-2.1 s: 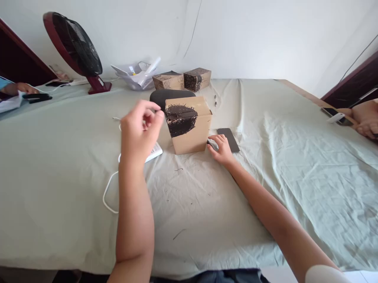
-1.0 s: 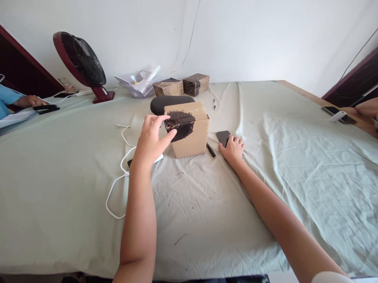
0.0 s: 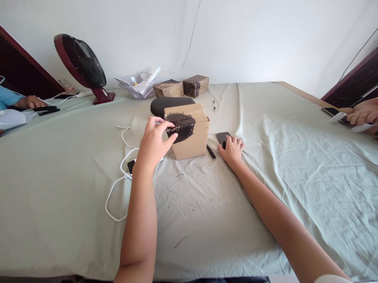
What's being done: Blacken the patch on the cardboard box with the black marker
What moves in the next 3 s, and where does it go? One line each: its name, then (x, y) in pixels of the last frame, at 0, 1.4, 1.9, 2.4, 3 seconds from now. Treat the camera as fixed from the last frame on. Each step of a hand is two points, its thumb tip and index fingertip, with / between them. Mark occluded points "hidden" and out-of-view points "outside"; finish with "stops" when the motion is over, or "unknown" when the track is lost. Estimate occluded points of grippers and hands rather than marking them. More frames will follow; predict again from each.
cardboard box with black patch: (188, 132) (201, 124) (193, 119) (187, 115) (137, 63)
left hand: (174, 135)/(175, 128) (175, 153)/(160, 120) unknown
right hand: (221, 144)/(226, 137) (237, 149)/(258, 91) unknown

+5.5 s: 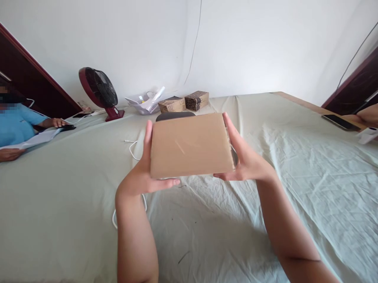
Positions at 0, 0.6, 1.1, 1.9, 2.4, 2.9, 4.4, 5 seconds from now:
cardboard box with black patch: (191, 145) (181, 144) (185, 149) (202, 148) (199, 165) (191, 155) (183, 154) (184, 160)
black marker: hidden hidden hidden hidden hidden hidden (262, 140) (240, 146)
left hand: (180, 180)/(162, 126) (160, 178)/(132, 121) (164, 175)/(153, 135) (178, 180)/(167, 128) unknown
right hand: (210, 179)/(221, 110) (217, 169)/(223, 115) (219, 174)/(233, 107) (219, 176)/(229, 112) (219, 135)/(199, 139) unknown

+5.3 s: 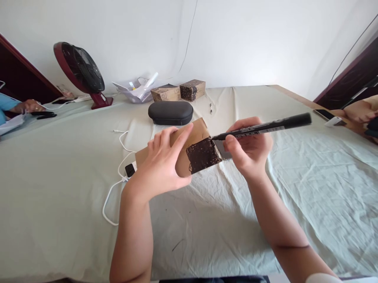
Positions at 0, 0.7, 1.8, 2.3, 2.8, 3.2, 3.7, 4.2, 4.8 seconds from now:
cardboard box with black patch: (182, 151) (184, 144) (191, 148) (172, 136) (181, 138) (184, 138) stops
black marker: (263, 128) (267, 127) (211, 189) (214, 141) (223, 137) hidden (254, 164) (253, 187) (243, 182)
black marker cap: hidden hidden hidden (200, 152) (208, 134) (200, 148) (193, 153) (196, 158) (202, 161)
left hand: (187, 171)/(192, 125) (172, 173)/(151, 108) (186, 167)/(161, 110) (170, 149)/(136, 114) (179, 151)/(156, 121) (188, 150)/(192, 122) (185, 150)/(197, 147) (193, 155)/(206, 147) (193, 155)/(207, 150)
right hand: (223, 135)/(229, 135) (228, 135)/(232, 135) (189, 176)/(189, 182) (204, 146)/(206, 141) (211, 135)/(219, 132) (207, 146)/(223, 139) (254, 152)/(226, 136) (227, 171)/(218, 172) (222, 166)/(213, 166)

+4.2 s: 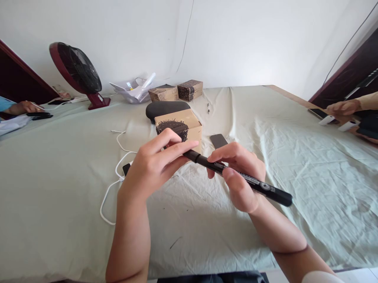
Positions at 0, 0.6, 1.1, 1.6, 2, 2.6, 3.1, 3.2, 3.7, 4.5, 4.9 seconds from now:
cardboard box with black patch: (180, 134) (180, 134) (180, 134) (179, 137) (176, 133) (185, 118) (183, 130) (184, 128) (187, 116) (184, 122) (203, 143)
black marker: (242, 179) (231, 174) (232, 142) (209, 144) (215, 157) stops
black marker cap: (191, 155) (196, 158) (208, 132) (206, 137) (205, 141) stops
left hand: (188, 152)/(200, 145) (189, 153)/(202, 148) (187, 146)/(185, 121) (169, 139)/(166, 138) (158, 135)/(153, 137) (161, 148)/(142, 114) (160, 160)/(153, 132) (134, 161)/(150, 123) (163, 158)/(125, 107) (149, 144)/(140, 112) (169, 176)/(162, 118)
right hand: (220, 167)/(211, 168) (215, 162)/(207, 163) (226, 133)/(223, 136) (209, 159)/(203, 143) (199, 156)/(202, 136) (212, 153)/(235, 97) (220, 162)/(248, 87) (215, 165)/(245, 88) (253, 111)/(235, 96) (226, 132)/(232, 99) (217, 172)/(221, 105)

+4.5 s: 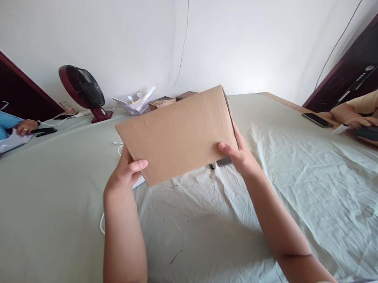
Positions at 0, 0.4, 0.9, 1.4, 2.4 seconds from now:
cardboard box with black patch: (179, 136) (196, 156) (186, 160) (194, 147) (169, 169)
left hand: (147, 157)/(140, 127) (167, 187)/(160, 131) (186, 182)/(190, 139) (168, 162)/(145, 123) (176, 169)/(173, 140)
right hand: (219, 143)/(224, 112) (211, 182)/(211, 120) (202, 185)/(197, 128) (220, 165)/(224, 120) (197, 191)/(190, 152)

